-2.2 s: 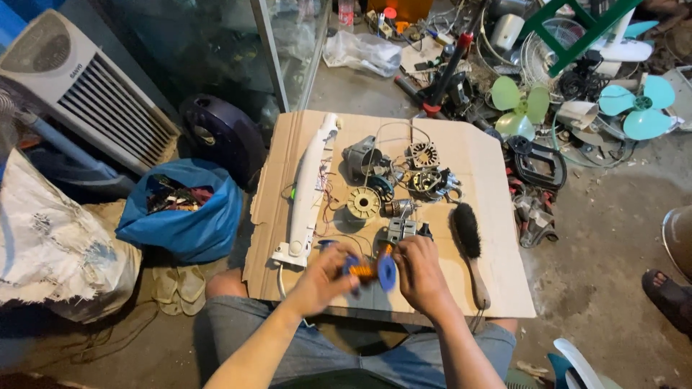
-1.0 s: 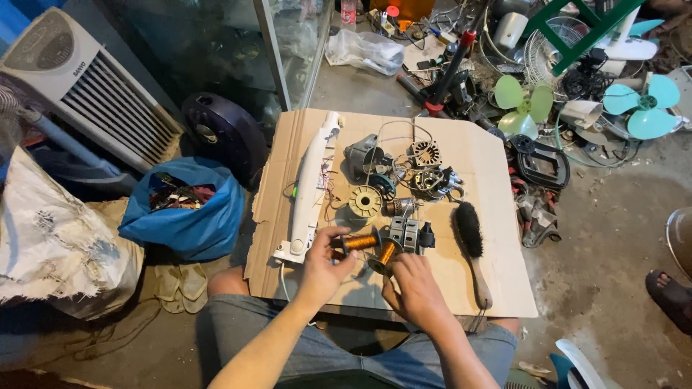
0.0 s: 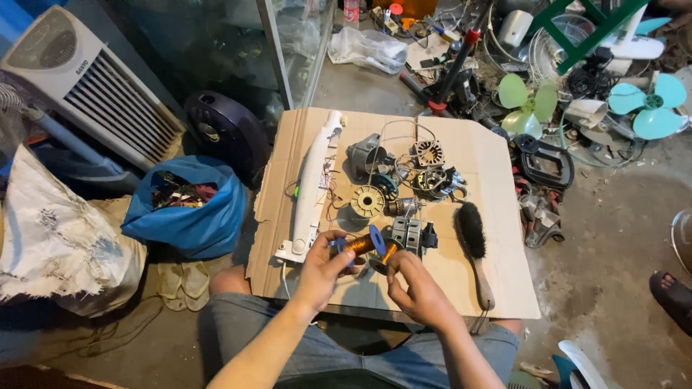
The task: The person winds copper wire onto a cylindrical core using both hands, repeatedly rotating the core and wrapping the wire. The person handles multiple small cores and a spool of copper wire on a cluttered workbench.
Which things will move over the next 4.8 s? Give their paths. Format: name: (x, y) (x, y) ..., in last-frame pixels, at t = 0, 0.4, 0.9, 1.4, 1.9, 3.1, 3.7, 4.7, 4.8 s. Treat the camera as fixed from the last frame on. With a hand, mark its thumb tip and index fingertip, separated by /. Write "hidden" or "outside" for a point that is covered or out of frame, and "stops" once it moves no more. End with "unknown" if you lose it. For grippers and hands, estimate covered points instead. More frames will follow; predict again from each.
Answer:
blue spool of copper wire: (360, 245) (369, 258) (382, 265) (371, 286) (375, 259) (366, 251) (377, 294) (365, 252) (374, 274)
left hand: (354, 255)/(347, 241) (371, 275)/(361, 257) (371, 267)/(368, 277) (375, 307)/(377, 270) (358, 260)/(370, 256) (361, 265)/(355, 252) (367, 298)/(368, 274) (359, 267)/(352, 255) (360, 279)/(369, 265)
right hand: (390, 277)/(393, 280) (399, 267)/(393, 273) (397, 264)/(395, 267) (379, 284)/(381, 281) (389, 283)/(381, 273) (391, 287)/(386, 291) (396, 270)/(396, 272) (390, 284)/(385, 289) (399, 280)/(390, 279)

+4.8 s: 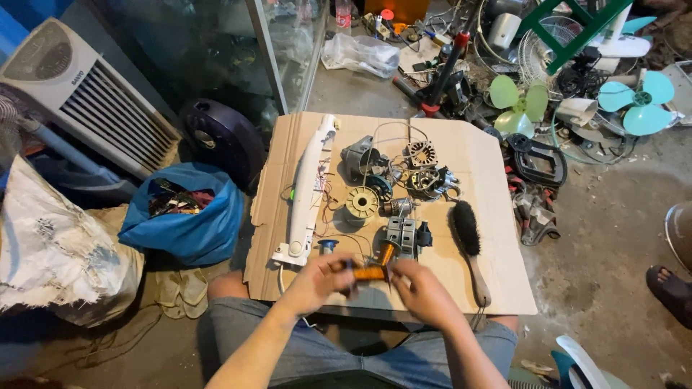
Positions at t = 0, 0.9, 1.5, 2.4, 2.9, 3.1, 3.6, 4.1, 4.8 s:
blue spool of copper wire: (369, 273) (373, 301) (354, 256) (367, 271) (376, 293) (365, 256) (367, 258) (370, 275) (363, 257)
left hand: (354, 278)/(364, 265) (363, 310)/(367, 290) (341, 262)/(342, 252) (350, 270)/(364, 266) (366, 302)/(369, 285) (355, 270)/(351, 258) (356, 273)/(354, 256) (357, 278)/(368, 269) (357, 267)/(353, 251)
right hand: (394, 279)/(385, 278) (395, 269)/(393, 273) (375, 288)/(377, 292) (397, 278)/(389, 282) (396, 264)/(396, 270) (380, 283)/(383, 290) (388, 275)/(388, 280) (396, 274)/(396, 285) (388, 281)/(386, 286)

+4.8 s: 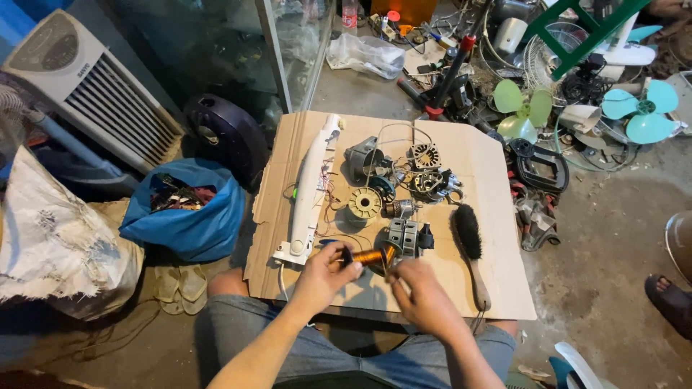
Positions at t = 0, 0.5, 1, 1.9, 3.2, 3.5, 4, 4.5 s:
blue spool of copper wire: (367, 257) (364, 259) (364, 257) (350, 256) (348, 283) (344, 280) (337, 285) (339, 285)
green spool of copper wire: (388, 255) (388, 255) (388, 255) (388, 255) (388, 290) (390, 287) (387, 273) (383, 253)
left hand: (360, 267)/(356, 251) (355, 267)/(355, 258) (360, 270)/(354, 247) (340, 258)/(344, 247) (341, 287)/(338, 280) (338, 283)/(332, 274) (329, 287)/(326, 279) (332, 286)/(329, 278)
right hand: (390, 282)/(389, 288) (383, 286)/(382, 290) (403, 252)/(401, 255) (391, 268)/(384, 269) (380, 301)/(383, 271) (385, 305)/(390, 301) (381, 295)/(388, 291) (379, 272)/(387, 263)

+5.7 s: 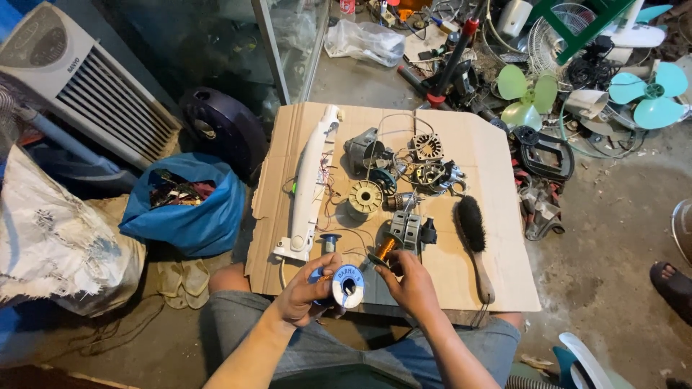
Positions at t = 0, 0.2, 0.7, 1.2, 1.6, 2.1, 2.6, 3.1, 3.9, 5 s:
blue spool of copper wire: (338, 284) (342, 286) (347, 291) (343, 260) (357, 271) (342, 252) (360, 257) (357, 251) (365, 259) (349, 250)
left hand: (330, 286)/(329, 278) (333, 289)/(337, 282) (361, 301)/(336, 285) (355, 262)/(332, 261) (368, 280)/(349, 267) (345, 248)/(332, 252) (361, 268)/(352, 257) (360, 265)/(351, 253) (358, 266)/(374, 246) (357, 246)/(356, 249)
right hand: (378, 270)/(389, 258) (372, 284)/(388, 258) (396, 267)/(397, 274) (380, 296)/(384, 307) (390, 265)/(409, 280) (383, 285)/(382, 298) (393, 270)/(395, 274) (385, 284)/(380, 285) (386, 266)/(383, 261) (404, 253)/(405, 243)

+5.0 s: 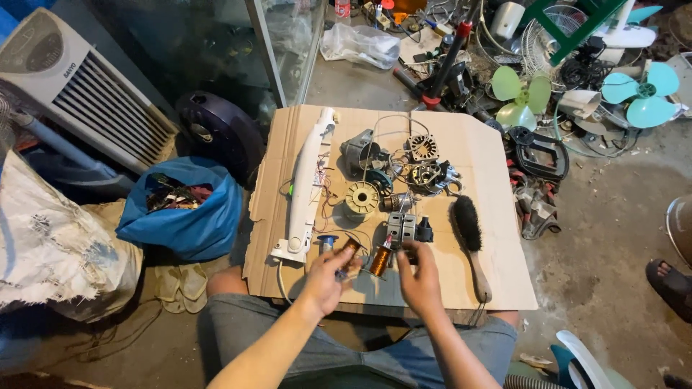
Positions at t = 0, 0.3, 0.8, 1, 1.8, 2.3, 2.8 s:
blue spool of copper wire: (347, 252) (356, 260) (354, 262) (357, 269) stops
left hand: (354, 247)/(354, 251) (360, 248)/(359, 259) (355, 253)/(359, 254) (359, 259)/(367, 260) (362, 251)/(361, 260) (368, 254)/(365, 262) (366, 256)/(363, 263)
right hand: (401, 254)/(402, 244) (396, 242)/(385, 238) (391, 245)/(385, 242) (386, 246)/(387, 236) (396, 239)/(383, 244) (389, 250)/(384, 240) (388, 250)/(385, 247)

